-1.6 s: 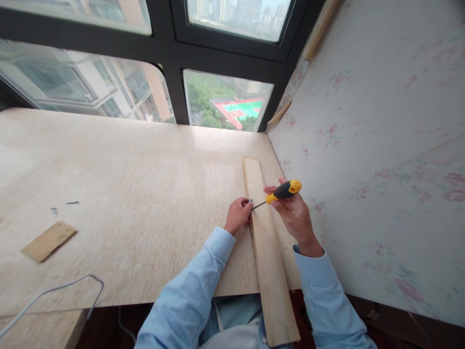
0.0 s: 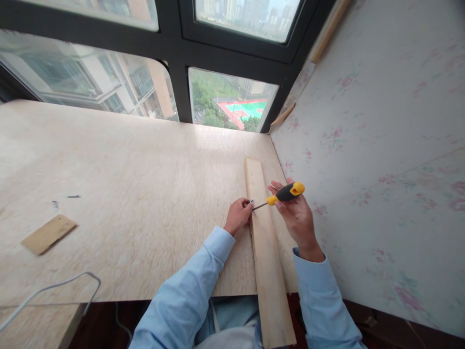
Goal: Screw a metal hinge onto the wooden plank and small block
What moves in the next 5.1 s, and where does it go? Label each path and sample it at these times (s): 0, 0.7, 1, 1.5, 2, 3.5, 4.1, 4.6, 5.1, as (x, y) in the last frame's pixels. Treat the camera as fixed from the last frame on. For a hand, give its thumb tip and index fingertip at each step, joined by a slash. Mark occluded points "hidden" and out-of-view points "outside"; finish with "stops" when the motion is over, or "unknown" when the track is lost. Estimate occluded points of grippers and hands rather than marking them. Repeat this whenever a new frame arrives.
right hand: (276, 201)/(285, 180) (269, 197)/(282, 183) (274, 199)/(284, 177) (273, 197)/(284, 184) (268, 196)/(285, 189) (271, 196)/(283, 179) (267, 198)/(286, 179) (268, 199)/(281, 184) (270, 200)/(276, 187)

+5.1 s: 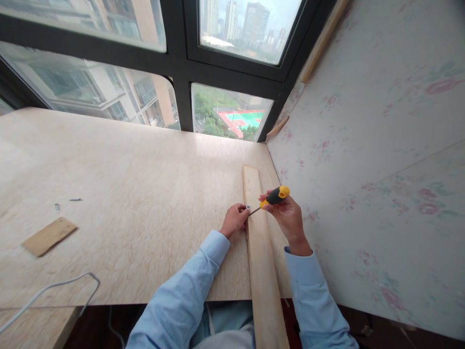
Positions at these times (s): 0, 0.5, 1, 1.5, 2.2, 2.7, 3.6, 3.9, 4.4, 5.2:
yellow and black screwdriver: (273, 198) (277, 199) (274, 196) (275, 201) (283, 193) (279, 192) (276, 191) (272, 188) (273, 187) (278, 194)
right hand: (264, 205)/(270, 193) (268, 205)/(278, 184) (267, 203)/(274, 187) (265, 208)/(273, 185) (273, 197)/(281, 189) (269, 195)/(275, 188) (264, 199)/(274, 180) (261, 194)/(270, 183) (263, 193)/(268, 181) (272, 197)/(278, 193)

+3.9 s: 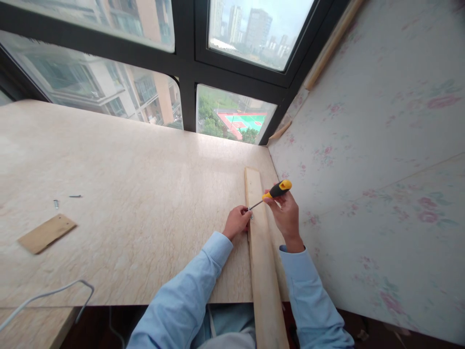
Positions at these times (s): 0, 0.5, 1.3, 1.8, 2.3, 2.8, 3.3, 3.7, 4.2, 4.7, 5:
yellow and black screwdriver: (275, 191) (276, 190) (280, 197) (278, 213) stops
long wooden plank: (262, 254) (262, 254) (262, 254) (262, 254) (262, 254) (262, 254) (265, 257) (271, 258) (243, 243) stops
left hand: (251, 212)/(251, 212) (252, 212)/(251, 213) (250, 212)/(249, 210) (253, 215)/(253, 212) (252, 217)/(250, 215) (255, 224)/(252, 216) unknown
right hand: (264, 196)/(273, 186) (267, 195)/(272, 184) (274, 200)/(280, 196) (275, 215)/(278, 214) (277, 216)/(279, 215) (277, 230)/(283, 215) (253, 256)/(267, 228) (257, 247)/(267, 224) (257, 246)/(268, 226) (240, 236)/(249, 213) (214, 233)/(217, 214)

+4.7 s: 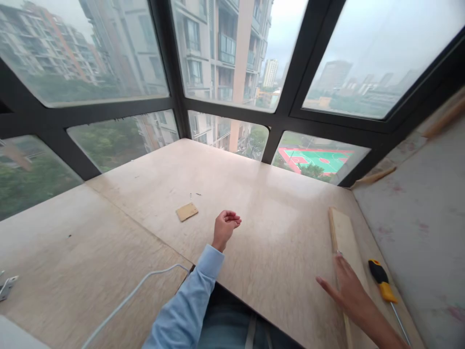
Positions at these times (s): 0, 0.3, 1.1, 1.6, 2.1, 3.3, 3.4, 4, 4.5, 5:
small wooden block: (187, 211) (187, 211) (204, 212) (256, 221) (307, 251) (312, 246) (313, 246) (318, 245) (323, 247) (323, 247)
left hand: (237, 223)/(234, 216) (196, 210)/(195, 207) (206, 220)/(195, 203) (259, 232)/(250, 208) (307, 260)/(309, 235) (314, 254)/(315, 232) (314, 253)/(315, 232) (322, 253)/(317, 231) (327, 256)/(323, 234) (326, 254)/(322, 232)
right hand: (318, 275)/(330, 255) (289, 258)/(290, 241) (272, 248)/(271, 235) (307, 255)/(304, 247) (354, 267)/(351, 256) (333, 263)/(328, 247) (334, 262)/(329, 246) (339, 259)/(335, 245) (340, 259)/(337, 243) (337, 260)/(335, 243)

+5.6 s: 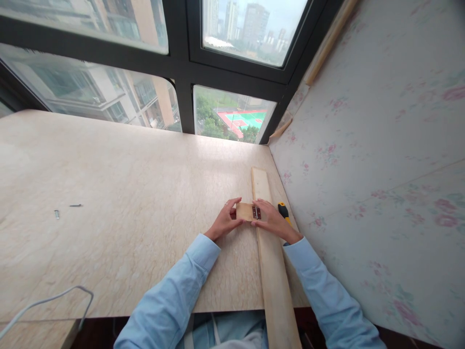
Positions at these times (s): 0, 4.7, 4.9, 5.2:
small wooden block: (246, 211) hidden (251, 219) (249, 216)
dark metal screw: (76, 206) (197, 207) (238, 200) (260, 206)
right hand: (251, 223)/(251, 202) (203, 208)/(200, 210) (242, 201)/(241, 199) (264, 202)/(260, 200)

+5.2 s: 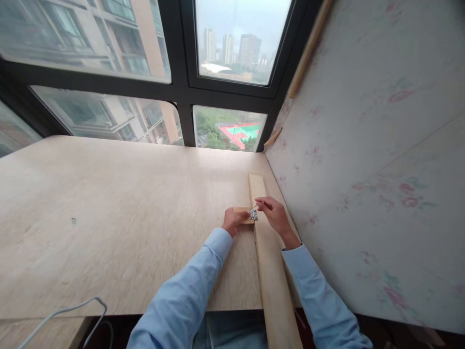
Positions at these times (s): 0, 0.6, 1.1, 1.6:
right hand: (258, 202)/(255, 201) (256, 206)/(250, 205) stops

